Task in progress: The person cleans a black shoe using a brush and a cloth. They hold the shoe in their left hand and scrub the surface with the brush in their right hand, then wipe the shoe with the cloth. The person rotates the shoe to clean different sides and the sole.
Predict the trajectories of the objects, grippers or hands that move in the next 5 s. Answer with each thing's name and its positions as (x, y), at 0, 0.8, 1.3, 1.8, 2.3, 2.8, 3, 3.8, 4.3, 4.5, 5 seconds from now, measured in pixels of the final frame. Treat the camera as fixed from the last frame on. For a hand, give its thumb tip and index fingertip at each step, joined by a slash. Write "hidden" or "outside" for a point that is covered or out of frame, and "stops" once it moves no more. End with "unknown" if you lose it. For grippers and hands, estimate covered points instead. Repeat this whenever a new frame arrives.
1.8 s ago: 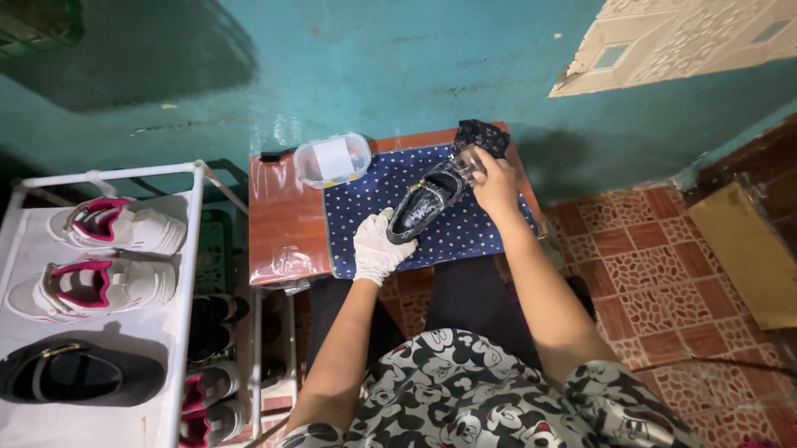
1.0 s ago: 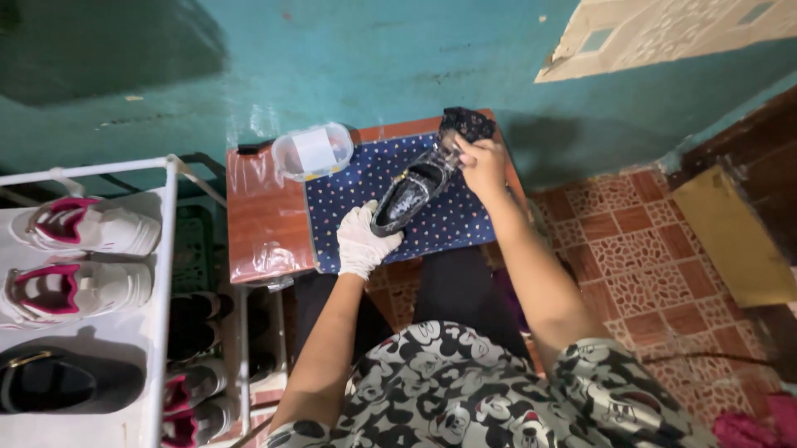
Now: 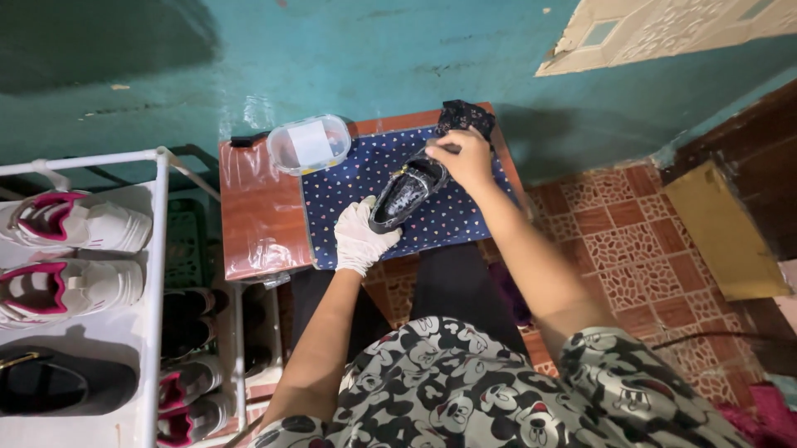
black buckle shoe: (410, 190) (411, 190) (411, 190) (408, 190) (410, 191) (403, 182) (399, 181) (394, 192) (403, 183) (409, 180) (399, 177)
wooden shoe brush: (446, 148) (450, 142) (455, 143) (464, 165) (458, 184) (428, 194) (437, 179) (420, 181) (408, 202) (389, 225) (399, 193)
left hand: (401, 234)/(374, 202) (402, 231)/(375, 201) (402, 232)/(376, 201) (401, 234)/(372, 201) (401, 236)/(373, 202) (398, 227)/(372, 216) (401, 226)/(373, 219) (400, 227)/(372, 218) (401, 227)/(376, 215) (388, 218)/(372, 211) (393, 227)/(368, 199)
right hand: (424, 151)/(435, 141) (428, 151)/(446, 134) (439, 153)/(453, 132) (447, 177)/(464, 158) (442, 191)/(462, 172) (410, 215)/(440, 174) (413, 202)/(447, 167) (401, 199)/(431, 154) (389, 221)/(417, 172) (376, 249)/(394, 191) (379, 218)/(415, 151)

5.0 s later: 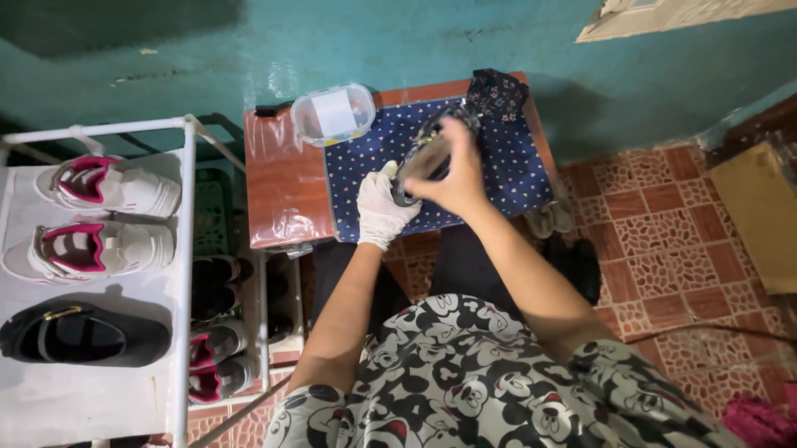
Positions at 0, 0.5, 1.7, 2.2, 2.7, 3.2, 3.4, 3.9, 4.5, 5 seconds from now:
black buckle shoe: (426, 147) (425, 152) (446, 154) (442, 157) stops
wooden shoe brush: (426, 162) (424, 156) (414, 176) (425, 163) (418, 176) (410, 199) (421, 191) (448, 186) (435, 191) (451, 187)
left hand: (417, 200)/(393, 169) (412, 195)/(388, 160) (412, 198)/(397, 166) (416, 194)/(402, 167) (417, 197)/(403, 171) (396, 173)/(407, 181) (417, 201)/(399, 171) (431, 201)/(401, 170) (427, 201)/(401, 176) (432, 207)/(405, 185)
right hand: (405, 188)/(445, 118) (412, 184)/(427, 119) (407, 202)/(406, 140) (415, 182)/(424, 123) (410, 198)/(413, 138) (405, 231)/(400, 172) (410, 224)/(420, 163) (433, 213)/(459, 153) (420, 223)/(447, 163) (431, 208)/(467, 156)

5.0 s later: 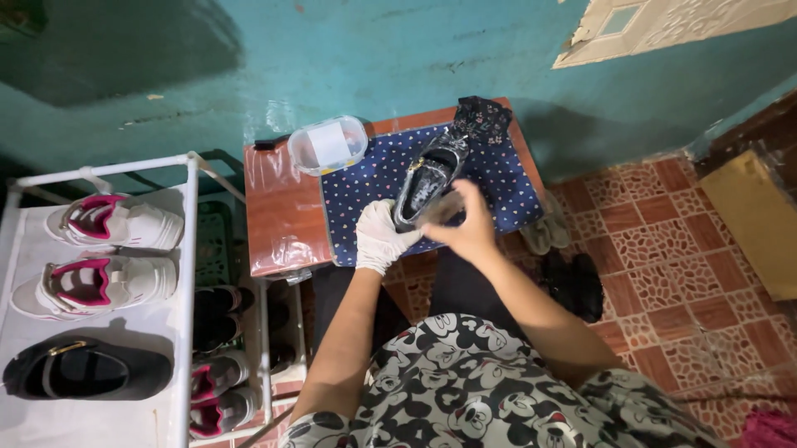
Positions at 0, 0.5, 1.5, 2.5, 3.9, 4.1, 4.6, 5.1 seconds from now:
black buckle shoe: (430, 180) (431, 180) (425, 175) (411, 177) (419, 169) stops
wooden shoe brush: (441, 210) (456, 199) (435, 204) (423, 200) (403, 209) (413, 196) (406, 221) (411, 217)
left hand: (425, 230)/(398, 210) (425, 238)/(399, 215) (425, 227)/(400, 190) (402, 219)/(386, 212) (402, 223)/(386, 198) (408, 225)/(390, 204) (420, 234)/(385, 206) (411, 215)/(380, 202)
right hand: (423, 231)/(454, 180) (439, 216)/(476, 172) (420, 229)/(451, 178) (407, 227)/(432, 181) (392, 229)/(413, 189) (401, 212)/(425, 175) (399, 246)/(408, 197) (403, 242)/(416, 197)

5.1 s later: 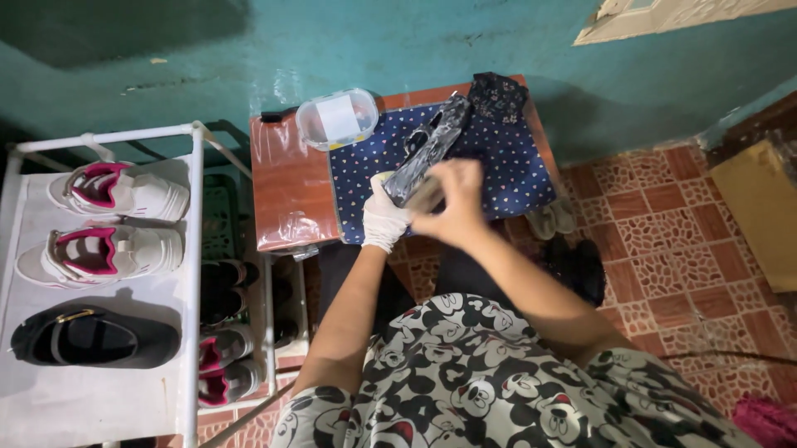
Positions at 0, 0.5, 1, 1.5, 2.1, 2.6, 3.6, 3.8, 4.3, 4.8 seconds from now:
wooden shoe brush: (425, 197) (439, 180) (407, 201) (417, 179) (416, 179) (450, 151) (421, 193) (442, 169) (423, 189) (420, 204)
left hand: (423, 195)/(391, 181) (418, 195)/(391, 182) (404, 178)/(408, 183) (425, 202)/(394, 183) (423, 201)/(399, 184) (420, 196)/(392, 181) (414, 194)/(390, 179) (418, 203)/(392, 181) (417, 202)/(393, 183) (419, 200)/(403, 188)
right hand: (415, 222)/(431, 176) (424, 199)/(454, 154) (397, 226)/(402, 178) (406, 199)/(425, 146) (406, 196)/(420, 145) (431, 176)/(462, 126) (403, 221)/(417, 170) (424, 187)/(451, 143) (412, 212)/(430, 162) (405, 236)/(417, 183)

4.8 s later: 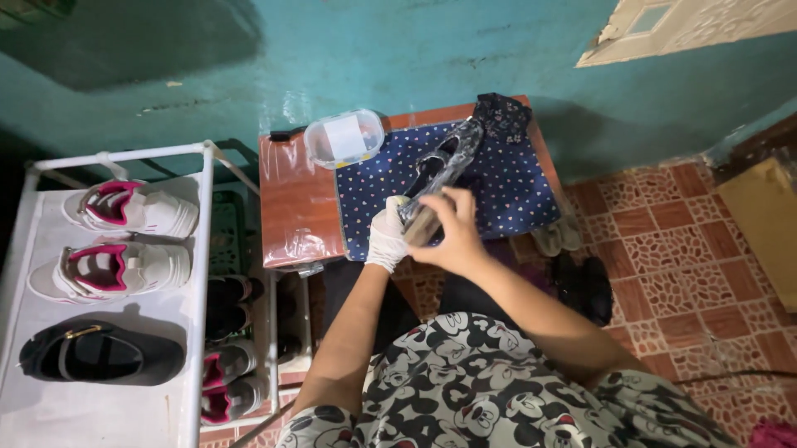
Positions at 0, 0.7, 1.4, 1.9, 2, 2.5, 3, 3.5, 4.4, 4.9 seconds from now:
black buckle shoe: (440, 168) (428, 180) (423, 201) (418, 200) (419, 200) (415, 213) (407, 211) stops
wooden shoe brush: (425, 221) (509, 199) (493, 195) (494, 206) (493, 207) (492, 209) (475, 212) (456, 232) (487, 199) (488, 195)
left hand: (423, 217)/(408, 205) (466, 237)/(458, 228) (438, 233)/(433, 175) (434, 232)/(426, 177) (432, 232)/(427, 178) (436, 238)/(421, 194) (422, 237)/(420, 192) stops
right hand: (410, 253)/(421, 200) (501, 197)/(535, 176) (483, 213)/(522, 168) (487, 236)/(508, 181) (486, 236)/(509, 180) (481, 236)/(509, 185) (468, 240)/(490, 194) (439, 257)/(462, 217) (471, 224)/(505, 176) (476, 224)/(502, 169)

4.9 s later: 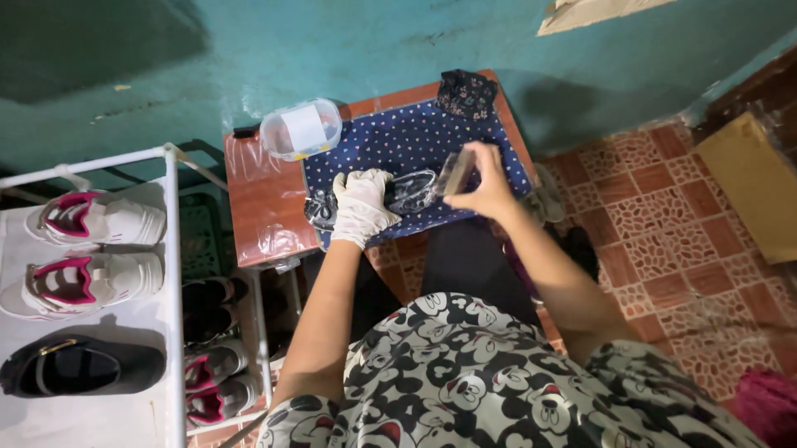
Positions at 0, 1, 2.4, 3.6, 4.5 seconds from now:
black buckle shoe: (376, 198) (366, 200) (395, 160) (401, 168) (408, 170)
wooden shoe brush: (456, 173) (456, 188) (428, 160) (463, 155) (440, 157)
left hand: (395, 221)/(389, 180) (435, 190)/(412, 194) (392, 158)/(395, 154) (396, 170)/(399, 170) (415, 176)/(414, 176)
right hand: (447, 203)/(467, 145) (451, 216)/(470, 155) (404, 204)/(439, 107) (435, 181)/(489, 108) (418, 191)/(453, 109)

